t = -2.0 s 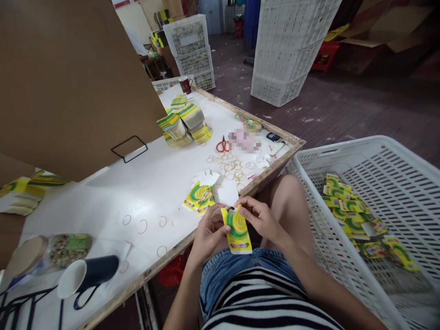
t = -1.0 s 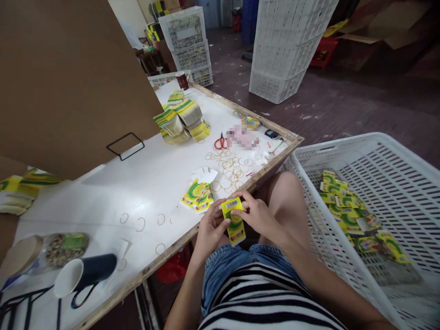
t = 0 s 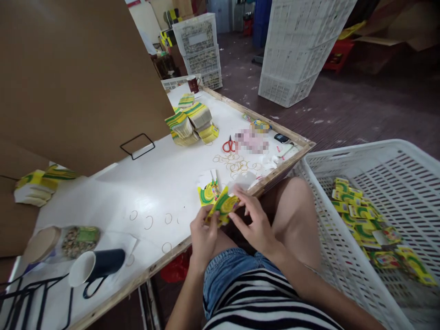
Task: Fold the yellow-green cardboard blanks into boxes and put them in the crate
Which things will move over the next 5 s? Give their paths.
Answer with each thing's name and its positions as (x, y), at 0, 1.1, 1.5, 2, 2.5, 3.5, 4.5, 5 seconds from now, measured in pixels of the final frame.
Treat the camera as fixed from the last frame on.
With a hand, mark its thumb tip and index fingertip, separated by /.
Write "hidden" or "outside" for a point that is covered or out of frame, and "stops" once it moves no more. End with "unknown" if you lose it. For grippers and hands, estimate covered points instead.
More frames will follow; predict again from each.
yellow-green cardboard box blank: (224, 204) (243, 216) (247, 233) (245, 231) (242, 223) (376, 232) hidden hidden
left hand: (216, 210)/(216, 208) (240, 218)/(232, 204) (247, 238)/(238, 216) (244, 230)/(237, 210) (243, 225)/(238, 205) (207, 203)/(198, 197) (211, 203)/(205, 206) (214, 201)/(206, 199)
right hand: (235, 213)/(233, 195) (247, 208)/(247, 207) (252, 217)/(248, 214) (253, 212)/(246, 212) (246, 217)/(243, 206) (276, 198)/(276, 195) (255, 203)/(254, 204) (250, 204)/(249, 205)

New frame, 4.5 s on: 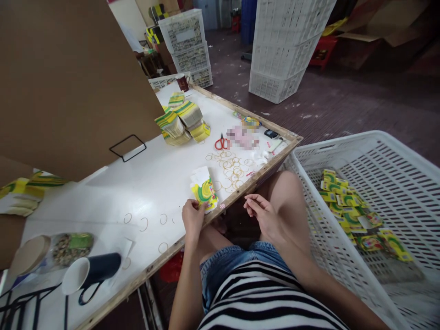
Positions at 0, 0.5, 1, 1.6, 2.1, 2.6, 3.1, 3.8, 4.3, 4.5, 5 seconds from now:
yellow-green cardboard box blank: (202, 189) (205, 188) (223, 191) (232, 218) (231, 210) (236, 224) (236, 221) (234, 218) (234, 219) (233, 219) (236, 220)
left hand: (205, 202)/(199, 205) (208, 200)/(200, 198) (216, 204)/(212, 208) (230, 215)/(238, 209) (230, 210)/(221, 199) (234, 225)/(225, 209) (234, 220)/(228, 201) (235, 217)/(228, 199) stops
right hand: (247, 199)/(246, 199) (242, 200)/(241, 201) (231, 203)/(227, 191) (231, 205)/(232, 196) (235, 202)/(235, 198) (237, 205)/(237, 209) (242, 202)/(234, 203) (236, 211)/(233, 198) (236, 210)/(233, 200) (236, 210)/(233, 200) (239, 205)/(235, 201)

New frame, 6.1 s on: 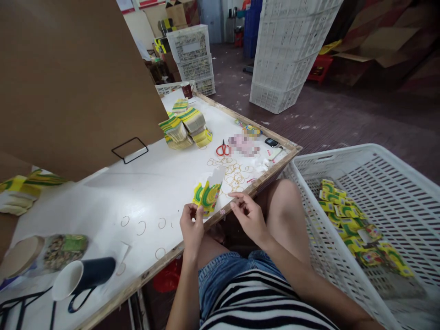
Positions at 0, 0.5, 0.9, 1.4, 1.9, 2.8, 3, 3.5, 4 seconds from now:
yellow-green cardboard box blank: (209, 194) (229, 222) (227, 220) (231, 216) (234, 225) (233, 221) (235, 222) (239, 223) (364, 209)
left hand: (202, 207)/(201, 211) (223, 221)/(232, 215) (223, 217)/(227, 208) (229, 216)/(219, 203) (232, 225)/(224, 206) (232, 223)/(227, 204) (234, 224)/(228, 202) (236, 220)/(231, 200) (195, 203)/(191, 198)
right hand: (232, 204)/(230, 196) (226, 213)/(229, 200) (230, 209)/(232, 201) (234, 207)/(235, 206) (236, 209)/(232, 204) (235, 214)/(230, 203) (236, 213)/(232, 202) (239, 207)/(236, 202) (286, 193)/(283, 194)

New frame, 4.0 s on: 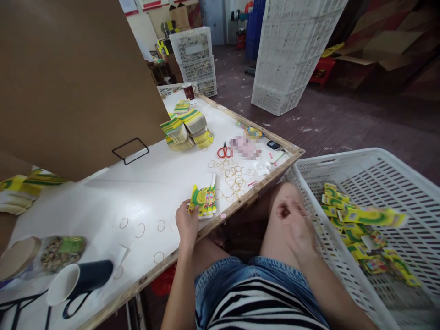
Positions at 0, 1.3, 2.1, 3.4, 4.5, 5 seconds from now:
yellow-green cardboard box blank: (203, 195) (230, 223) (238, 231) (310, 187) hidden hidden
yellow-green cardboard box blank: hidden hidden hidden (206, 194) (231, 225) (227, 220)
left hand: (196, 206)/(192, 201) (227, 216)/(228, 215) (237, 230)/(225, 207) (209, 206)/(199, 195) (233, 228)/(241, 217) (224, 218)/(227, 211)
right hand: (290, 198)/(287, 199) (235, 213)/(236, 220) (241, 211)/(238, 204) (308, 197)/(308, 194) (232, 218)/(233, 212) (238, 213)/(235, 202)

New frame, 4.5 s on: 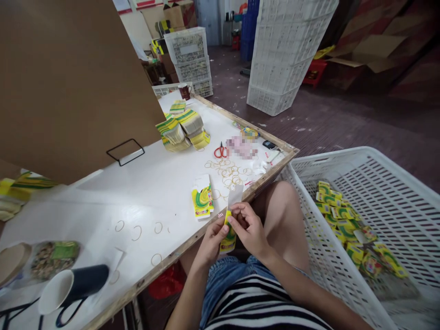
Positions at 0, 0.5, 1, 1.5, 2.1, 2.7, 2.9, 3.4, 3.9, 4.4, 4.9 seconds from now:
yellow-green cardboard box blank: (229, 225) (224, 220) (210, 211) (211, 213) (226, 217) (230, 222) (234, 217) (237, 233) (234, 226) (234, 225) (242, 226)
left hand: (231, 228)/(239, 217) (222, 218)/(225, 211) (209, 214)/(212, 208) (209, 215)/(212, 210) (227, 220)/(229, 220) (225, 214)/(225, 215) (230, 218)/(224, 209) (236, 234)/(229, 220) (233, 226)/(226, 209) (234, 226)/(230, 207) (241, 223)/(235, 203)
right hand: (230, 218)/(230, 212) (236, 213)/(232, 202) unknown

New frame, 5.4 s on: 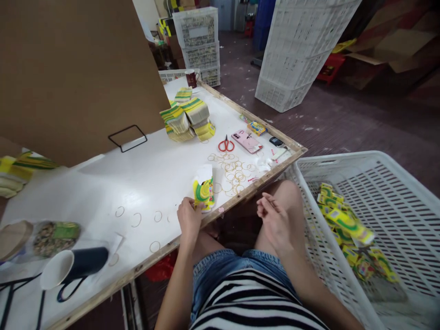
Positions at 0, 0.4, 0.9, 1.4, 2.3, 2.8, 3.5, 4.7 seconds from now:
yellow-green cardboard box blank: (203, 190) (219, 195) (227, 217) (231, 214) (233, 220) (232, 220) (256, 198) hidden
yellow-green cardboard box blank: hidden hidden (203, 191) (203, 191) (203, 191) (203, 191) (203, 191) (229, 221)
left hand: (200, 204)/(196, 204) (219, 216)/(217, 221) (225, 213)/(230, 206) (228, 215)/(218, 194) (232, 220)/(226, 202) (232, 217)/(226, 199) (224, 202)/(218, 189) (227, 217)/(235, 212)
right hand: (263, 199)/(264, 196) (223, 206)/(220, 190) (233, 205)/(238, 194) (236, 205)/(238, 188) (235, 213)/(230, 201) (233, 210)/(231, 198) (276, 192)/(280, 188) (228, 209)/(232, 200)

